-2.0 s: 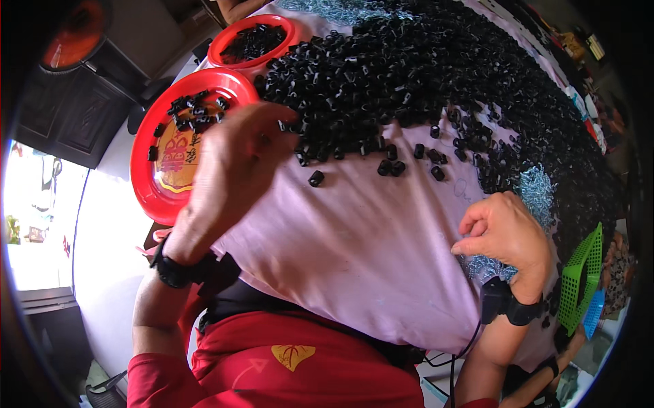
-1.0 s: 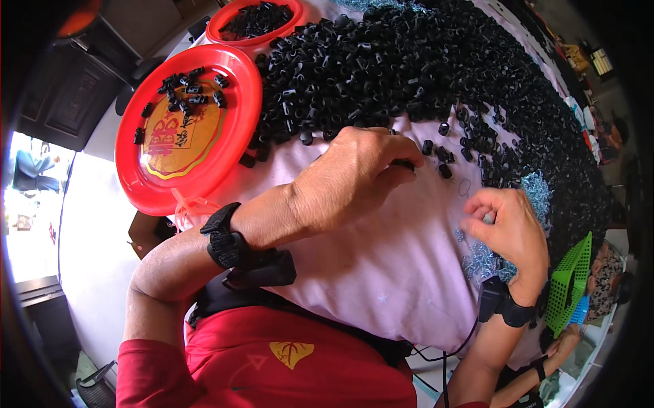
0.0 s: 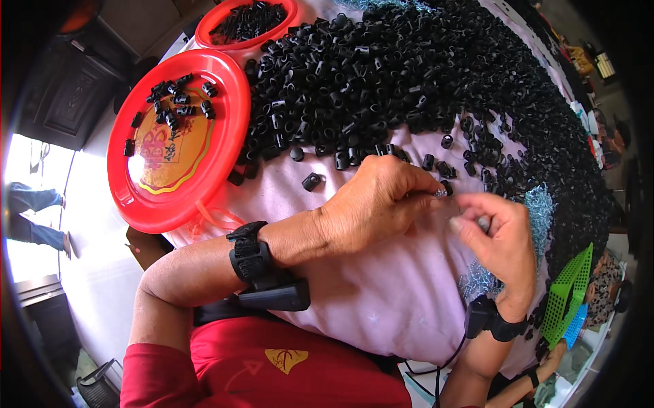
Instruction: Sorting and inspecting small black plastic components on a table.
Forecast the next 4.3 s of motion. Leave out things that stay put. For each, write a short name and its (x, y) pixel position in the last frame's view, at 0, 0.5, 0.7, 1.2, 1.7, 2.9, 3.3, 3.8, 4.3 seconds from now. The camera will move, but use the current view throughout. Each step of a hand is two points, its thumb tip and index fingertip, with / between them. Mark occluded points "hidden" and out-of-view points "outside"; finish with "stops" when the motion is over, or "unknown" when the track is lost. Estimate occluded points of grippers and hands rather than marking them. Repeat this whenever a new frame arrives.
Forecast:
black plastic barrel: hidden hidden hidden hidden (403, 197) (438, 188) (443, 191) (417, 155) (429, 176)
left hand: (433, 206)/(438, 195) (431, 205)/(434, 199) (432, 190)/(433, 191) (438, 204)/(429, 221) (393, 203)/(403, 190) (429, 176)/(440, 190) (434, 180)/(445, 194) (412, 150)/(419, 151) (426, 170)/(434, 172)
right hand: (456, 219)/(457, 206) (450, 200)/(452, 196) (459, 228)/(464, 215) (445, 206)/(444, 197) (455, 204)/(455, 202) (454, 198)/(454, 181) (459, 196)/(459, 183) (467, 190)/(465, 177) (458, 182)/(457, 171)

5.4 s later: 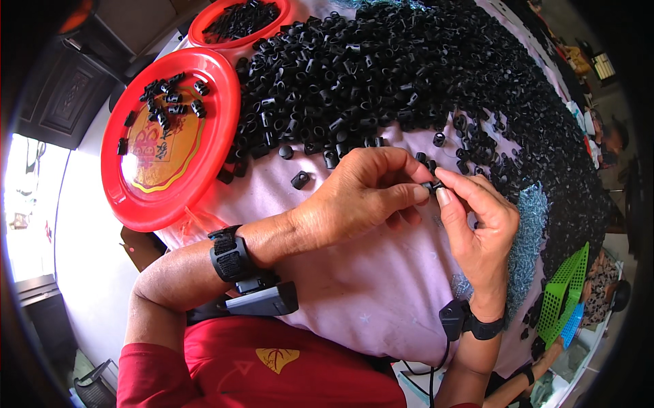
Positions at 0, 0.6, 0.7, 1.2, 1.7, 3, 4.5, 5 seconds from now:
left hand: (425, 191)/(428, 184) (422, 195)/(423, 188) (422, 198)/(422, 191) (423, 195)/(419, 186) (430, 185)/(429, 192) (409, 164)/(419, 179) (425, 181)/(432, 178) (418, 179)/(431, 181)
right hand: (443, 191)/(442, 170) (441, 194)/(439, 176) (442, 193)/(441, 183) (438, 192)/(438, 175) (426, 208)/(436, 165) (441, 200)/(447, 184) (454, 197)/(454, 184) (445, 198)/(447, 187)

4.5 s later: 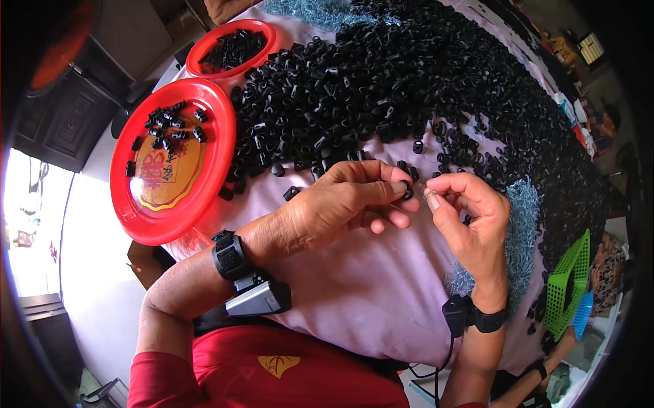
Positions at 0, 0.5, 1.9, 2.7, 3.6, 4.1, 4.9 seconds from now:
black plastic barrel: (407, 190) (412, 191) (415, 194) (415, 199) (396, 175) (400, 177) (401, 182)
left hand: (403, 185)/(412, 182) (397, 184)/(411, 185) (402, 192)/(413, 190) (403, 197)/(412, 194) (388, 176)/(395, 175) (391, 178)/(396, 179) (393, 181)/(398, 183)
right hand: (434, 197)/(433, 185) (425, 199)/(424, 187) (427, 198)/(432, 186) (429, 196)/(429, 189) (460, 181)/(455, 164) (469, 170)/(466, 149) (457, 173)/(451, 160)

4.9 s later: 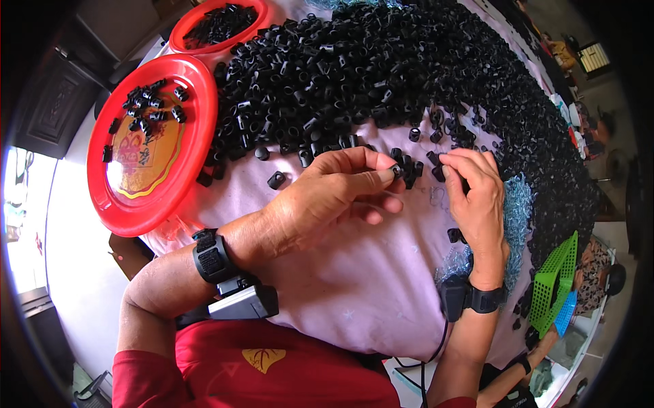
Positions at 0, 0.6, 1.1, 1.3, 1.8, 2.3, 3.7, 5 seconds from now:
black plastic barrel: (395, 171) (406, 184) (407, 184) (406, 185) (406, 188) (406, 197) hidden hidden
black plastic plunger: (439, 173) (445, 165) (415, 183) (422, 182) (415, 188) (414, 197) hidden hidden
left hand: (387, 171)/(392, 172) (396, 184)/(400, 180) (399, 185)/(405, 179) (402, 186)/(407, 179) (402, 191)/(404, 184) (400, 204)/(400, 195) (411, 180)/(418, 201) (138, 102)/(166, 90)
right hand: (453, 165)/(448, 151) (448, 170)/(447, 156) (426, 185)/(420, 172) (429, 189)/(426, 176) (423, 194)/(418, 177) (422, 201)/(423, 191) (412, 200)/(416, 163) (445, 178)/(444, 172)

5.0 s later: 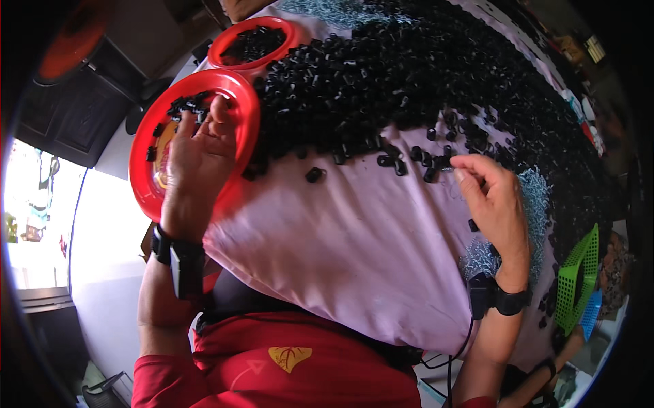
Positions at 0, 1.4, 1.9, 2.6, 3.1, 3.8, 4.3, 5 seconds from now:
black plastic barrel: hidden (403, 169) (426, 173) (429, 175) (418, 166) (434, 176) (423, 157) (425, 175)
left hand: (188, 106)/(215, 97) (394, 180)/(408, 165) (418, 167)/(427, 164) (423, 177)/(432, 175) (418, 166)/(429, 163) (424, 172)/(434, 172) (415, 160)/(422, 159) (415, 173)/(423, 173)
right hand: (463, 170)/(463, 167) (456, 178)/(457, 169) (446, 181)/(444, 171) (449, 183)/(448, 171) (446, 184)/(448, 175) (448, 184)/(447, 168) (496, 177)/(496, 173) (465, 180)/(466, 164)

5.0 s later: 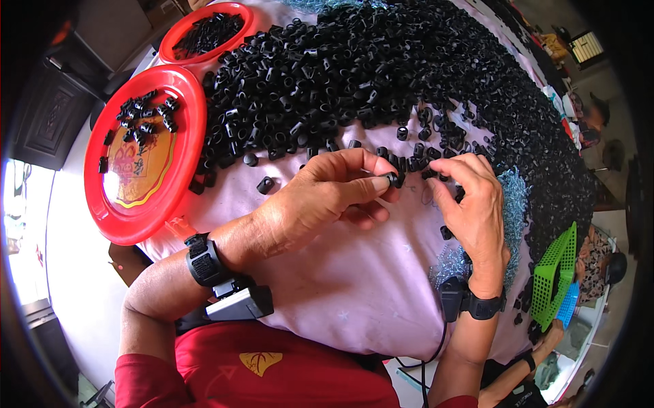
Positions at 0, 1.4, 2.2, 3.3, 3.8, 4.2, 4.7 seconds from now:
black plastic barrel: (391, 180) (395, 190) (401, 190) hidden hidden hidden hidden
black plastic plunger: (429, 173) (405, 187) (409, 188) hidden hidden hidden hidden
left hand: (380, 178)/(389, 176) (391, 190)/(398, 184) (395, 199)/(399, 193) (387, 184)/(390, 188) (394, 183)/(402, 188) (393, 180)/(404, 205) (378, 164)/(397, 175)
right hand: (437, 181)/(438, 163) (415, 193)/(413, 177) (413, 197)/(415, 182) (393, 200)/(398, 169) (391, 203)/(401, 160) (398, 200)/(404, 165) (403, 193)/(418, 158)

